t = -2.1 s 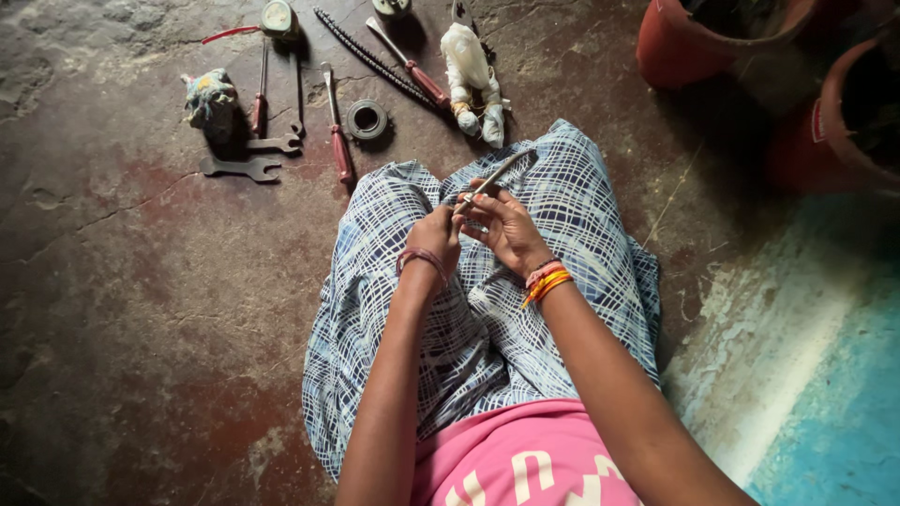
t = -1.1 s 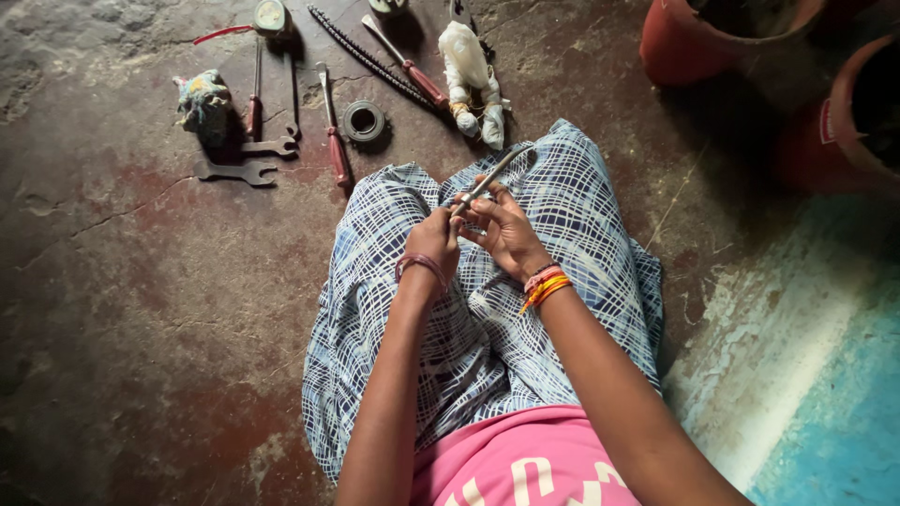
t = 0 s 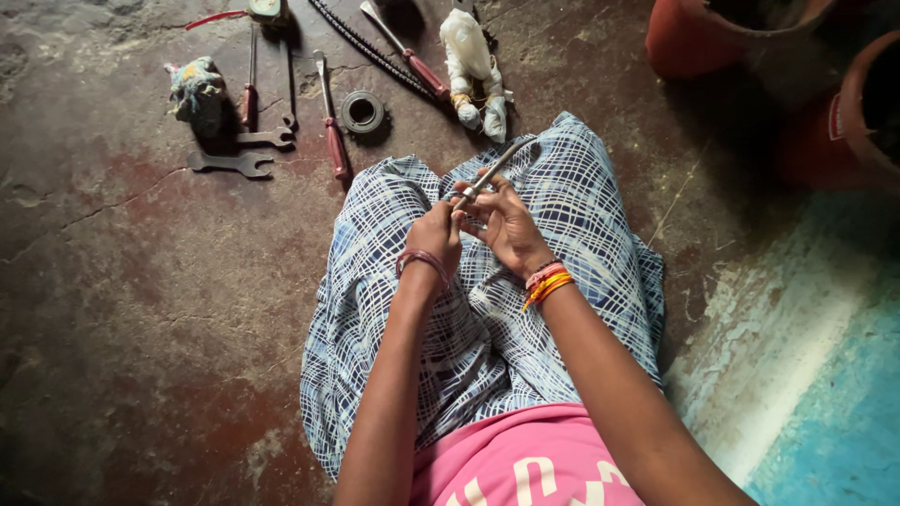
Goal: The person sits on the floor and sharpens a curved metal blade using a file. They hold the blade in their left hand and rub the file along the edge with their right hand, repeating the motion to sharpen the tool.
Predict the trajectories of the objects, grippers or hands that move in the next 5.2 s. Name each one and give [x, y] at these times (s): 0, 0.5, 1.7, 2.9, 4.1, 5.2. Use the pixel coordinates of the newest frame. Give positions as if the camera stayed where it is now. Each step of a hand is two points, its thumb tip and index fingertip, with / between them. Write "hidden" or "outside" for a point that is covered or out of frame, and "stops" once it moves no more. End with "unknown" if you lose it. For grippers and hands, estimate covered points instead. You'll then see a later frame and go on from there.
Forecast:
right hand: [482, 199]/[482, 176] [480, 196]/[478, 173] [490, 190]/[479, 181] [491, 187]/[472, 179] [494, 183]/[474, 174] [476, 196]/[475, 172]

